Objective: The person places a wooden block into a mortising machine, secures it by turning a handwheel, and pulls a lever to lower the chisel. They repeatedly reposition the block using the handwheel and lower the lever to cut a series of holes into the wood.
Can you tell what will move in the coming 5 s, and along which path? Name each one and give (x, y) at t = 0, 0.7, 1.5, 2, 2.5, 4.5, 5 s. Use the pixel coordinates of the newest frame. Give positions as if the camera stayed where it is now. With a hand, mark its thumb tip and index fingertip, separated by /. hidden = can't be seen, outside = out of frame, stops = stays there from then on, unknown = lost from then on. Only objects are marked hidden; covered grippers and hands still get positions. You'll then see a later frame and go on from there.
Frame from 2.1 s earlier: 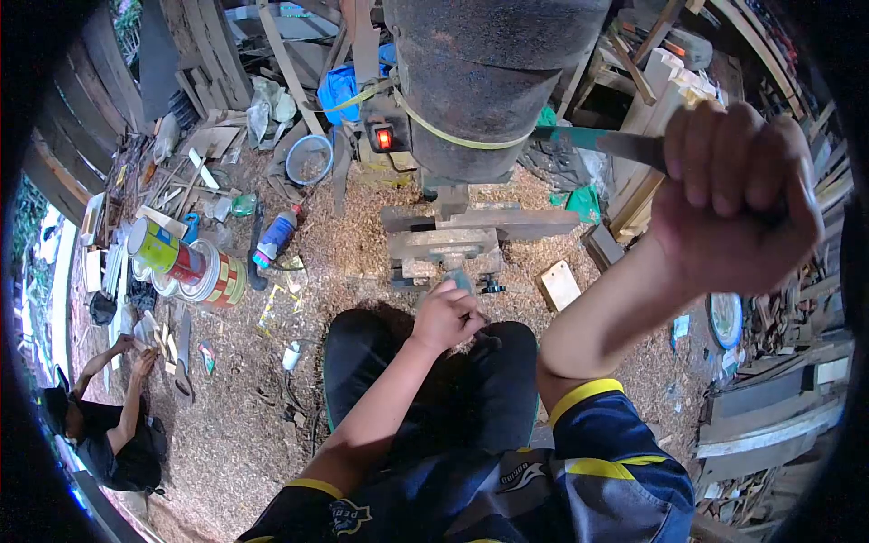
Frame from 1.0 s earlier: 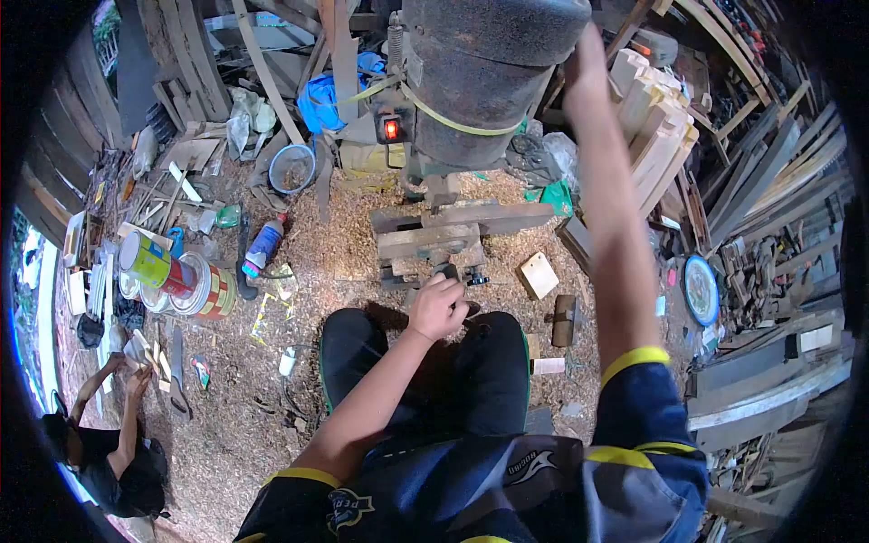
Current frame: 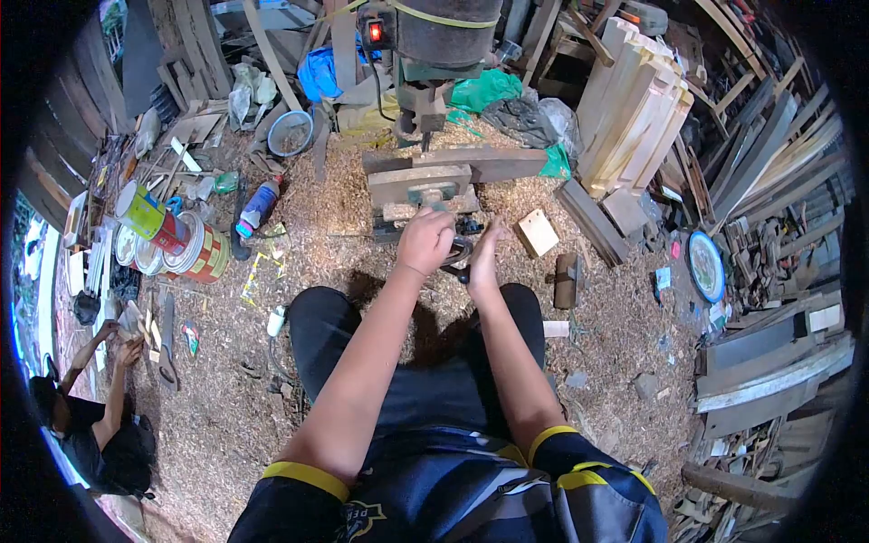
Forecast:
right hand: (498, 223)/(498, 212) (516, 232)/(506, 220) outside unknown

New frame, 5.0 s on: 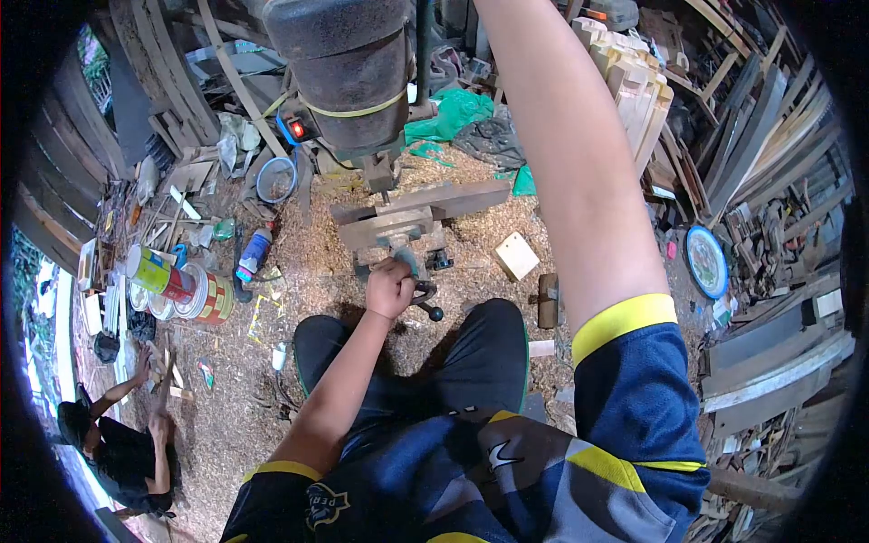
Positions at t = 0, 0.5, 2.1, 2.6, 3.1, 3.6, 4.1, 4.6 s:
long metal lever with black grip: hidden (424, 49) (439, 0) (441, 8) (435, 36) (434, 74) (437, 103) (434, 74)

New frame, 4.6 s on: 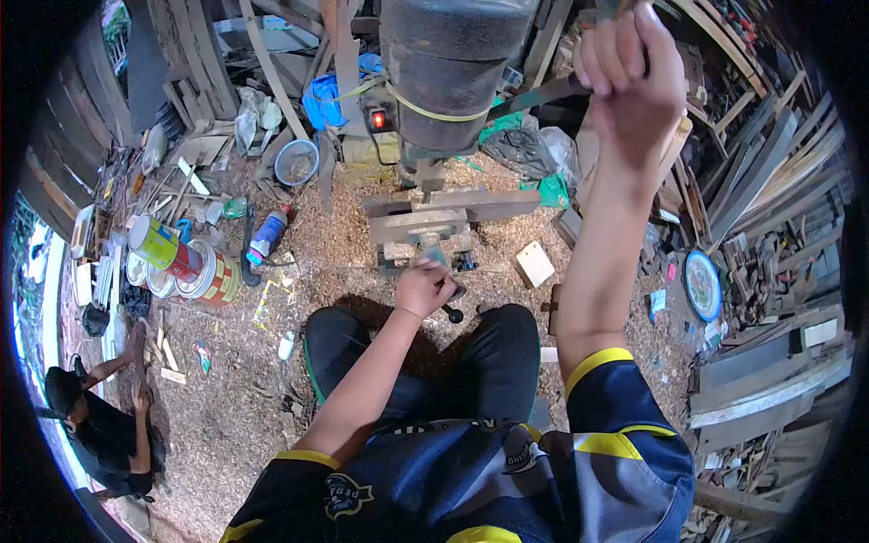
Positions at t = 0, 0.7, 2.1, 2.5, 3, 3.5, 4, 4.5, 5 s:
long metal lever with black grip: (550, 92) hidden outside (528, 11) (529, 21) (541, 34) (517, 26) (546, 34) (540, 32)
right hand: (666, 24)/(640, 72) (574, 81)/(538, 80) (593, 42)/(573, 36) outside outside outside outside outside outside

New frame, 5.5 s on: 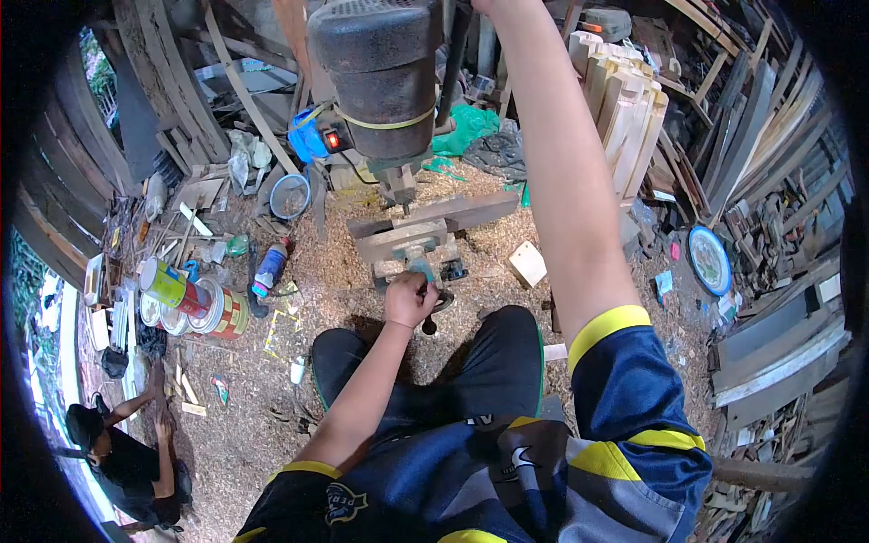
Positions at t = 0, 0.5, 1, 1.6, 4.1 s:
long metal lever with black grip: (466, 61) (474, 91) (473, 103) (479, 136) (463, 47)

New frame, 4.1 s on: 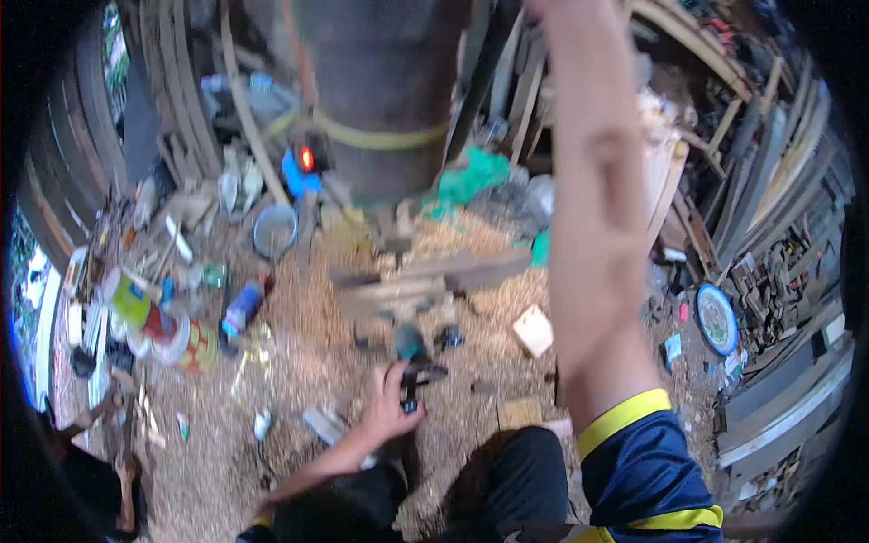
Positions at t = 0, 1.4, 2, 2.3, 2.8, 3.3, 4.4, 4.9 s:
long metal lever with black grip: (489, 61) (491, 77) (491, 77) (491, 77) (486, 34) (490, 76) (498, 162) (512, 161)
left hand: (419, 402)/(402, 361) (406, 400)/(393, 360) (407, 401)/(395, 363) (416, 405)/(404, 361) (414, 373)/(413, 368) (415, 371)/(413, 367) (419, 362)/(410, 368) (417, 364)/(411, 367)
right hand: outside (442, 353)/(438, 350) (437, 359)/(431, 362) (465, 275)/(457, 274) outside outside (689, 176)/(667, 217) (695, 123)/(656, 181)

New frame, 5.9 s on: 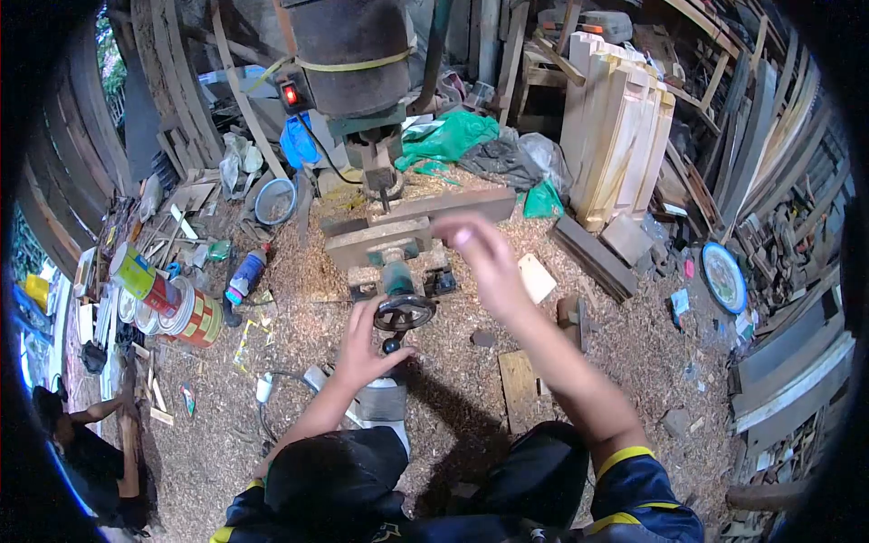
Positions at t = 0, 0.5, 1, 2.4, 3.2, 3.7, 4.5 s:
left hand: (412, 349)/(384, 297) (396, 339)/(380, 295) (390, 339)/(381, 295) (384, 340)/(379, 296) (388, 343)/(375, 298) (398, 352)/(381, 302) (401, 277)/(396, 283)
right hand: (455, 234)/(438, 227) (414, 300)/(413, 298) (415, 300)/(414, 300) (414, 301)/(412, 299) (417, 305)/(421, 300) (417, 305)/(423, 300) (459, 302)/(439, 304)

